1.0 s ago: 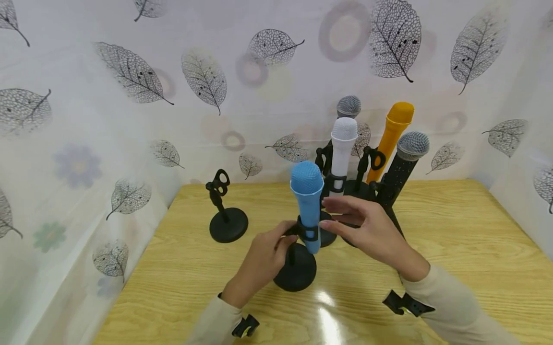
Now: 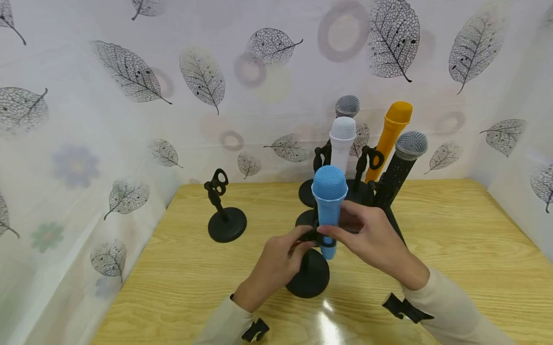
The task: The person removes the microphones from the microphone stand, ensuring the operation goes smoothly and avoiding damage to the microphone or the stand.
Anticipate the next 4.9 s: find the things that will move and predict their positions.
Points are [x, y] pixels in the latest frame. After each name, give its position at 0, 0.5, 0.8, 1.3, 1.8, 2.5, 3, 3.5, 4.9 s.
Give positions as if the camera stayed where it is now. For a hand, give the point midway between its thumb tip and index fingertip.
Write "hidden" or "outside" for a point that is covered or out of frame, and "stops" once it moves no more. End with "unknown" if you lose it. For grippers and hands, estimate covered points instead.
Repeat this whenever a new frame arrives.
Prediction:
blue microphone: [329, 213] [338, 214] [338, 213] [341, 211] [343, 207] [345, 199] [349, 188] [375, 164] [430, 169]
black microphone stand with ring clip: [308, 260] [314, 261] [314, 261] [313, 262] [313, 261] [313, 261] [313, 261] [313, 261] [266, 255]
left hand: [316, 238] [322, 239] [323, 239] [322, 239] [322, 239] [323, 239] [322, 239] [321, 238] [265, 234]
right hand: [322, 222] [330, 223] [331, 222] [333, 220] [335, 217] [337, 210] [341, 199] [362, 176] [429, 174]

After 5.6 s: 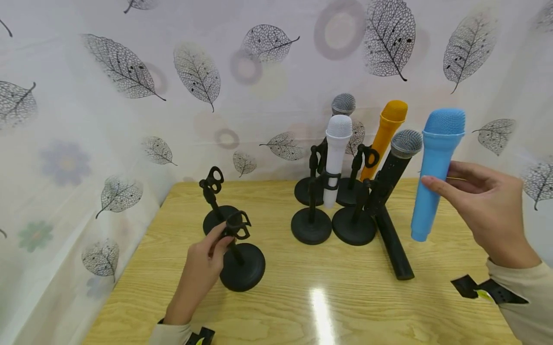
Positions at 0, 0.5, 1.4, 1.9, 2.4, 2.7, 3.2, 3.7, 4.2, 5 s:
blue microphone: [435, 173] [436, 179] [428, 209] [419, 230] [411, 235] [410, 235] [411, 236] [410, 231] stops
black microphone stand with ring clip: [237, 253] [224, 252] [213, 249] stops
left hand: [232, 233] [216, 231] [204, 229] [204, 229] [204, 228] [204, 227] [195, 228] [209, 252] [263, 240] [310, 184]
right hand: [436, 172] [438, 174] [429, 199] [418, 216] [408, 224] [407, 224] [409, 222] [417, 217] [418, 216] [386, 233]

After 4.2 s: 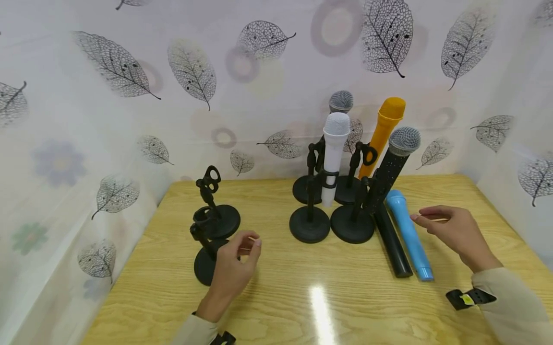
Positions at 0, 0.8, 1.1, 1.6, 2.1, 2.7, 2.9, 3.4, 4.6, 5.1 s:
white microphone: [333, 158] [333, 158] [333, 158] [333, 159] [332, 165] [330, 175] [329, 180] [328, 189] [325, 203] [326, 203]
black microphone stand with slotted clip: [310, 208] [310, 208] [311, 208] [311, 209] [309, 216] [305, 227] [304, 232] [302, 243] [299, 257] [299, 259]
left hand: [260, 240] [307, 183] [318, 176] [320, 177] [318, 183] [316, 195] [315, 200] [314, 210] [311, 227] [311, 228]
right hand: [416, 214] [384, 231] [374, 236] [357, 238] [346, 227] [339, 202] [336, 197] [326, 194] [319, 213] [318, 213]

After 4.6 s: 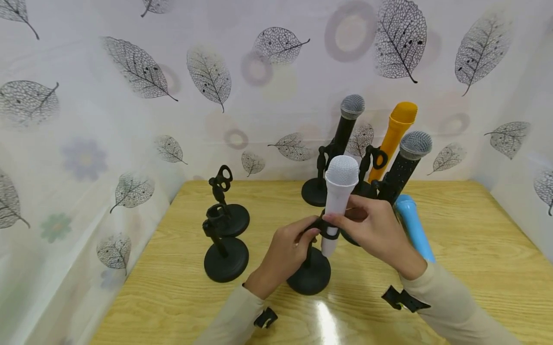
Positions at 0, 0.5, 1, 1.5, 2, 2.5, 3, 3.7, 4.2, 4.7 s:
white microphone: [335, 204] [336, 204] [336, 204] [336, 205] [337, 204] [338, 204] [338, 200] [341, 192] [343, 187] hidden
right hand: [329, 213] [328, 213] [330, 213] [330, 212] [330, 212] [332, 211] [332, 208] [334, 200] [337, 194] unknown

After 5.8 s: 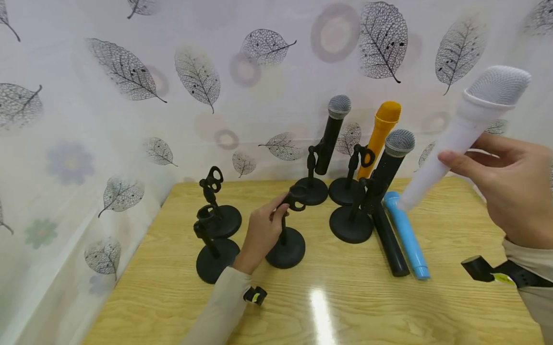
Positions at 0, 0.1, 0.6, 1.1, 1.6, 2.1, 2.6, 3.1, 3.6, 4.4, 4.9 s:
white microphone: [456, 142] [459, 142] [458, 157] [445, 173] [432, 194] [426, 216] [419, 227] [417, 227] [418, 228] [420, 222] [420, 222]
black microphone stand with slotted clip: [283, 232] [283, 231] [276, 221] [272, 211] [270, 204] [267, 202] stops
left hand: [289, 200] [287, 198] [279, 188] [273, 178] [270, 172] [267, 169] [266, 167] [266, 166] [264, 166] [272, 213] [293, 208]
right hand: [449, 142] [452, 142] [462, 155] [455, 174] [443, 194] [430, 209] [424, 219] [422, 221] [422, 221] [432, 216] [431, 214]

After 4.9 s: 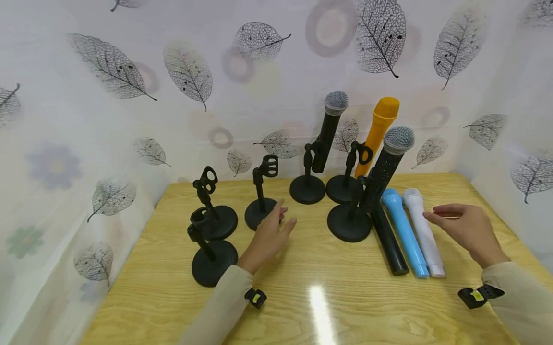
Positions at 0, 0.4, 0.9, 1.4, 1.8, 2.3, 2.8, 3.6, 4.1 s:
black microphone with silver head: [327, 132] [327, 132] [327, 132] [327, 132] [327, 132] [327, 136] [326, 145] [325, 163] [325, 172]
black microphone stand with round base: [308, 175] [308, 175] [308, 175] [309, 175] [309, 176] [307, 180] [305, 190] [303, 208] [302, 218]
left hand: [290, 207] [305, 187] [306, 159] [310, 151] [311, 153] [308, 157] [307, 171] [306, 187] [304, 197]
right hand: [429, 212] [409, 218] [375, 232] [357, 243] [352, 246] [348, 245] [344, 242] [339, 234] [338, 216]

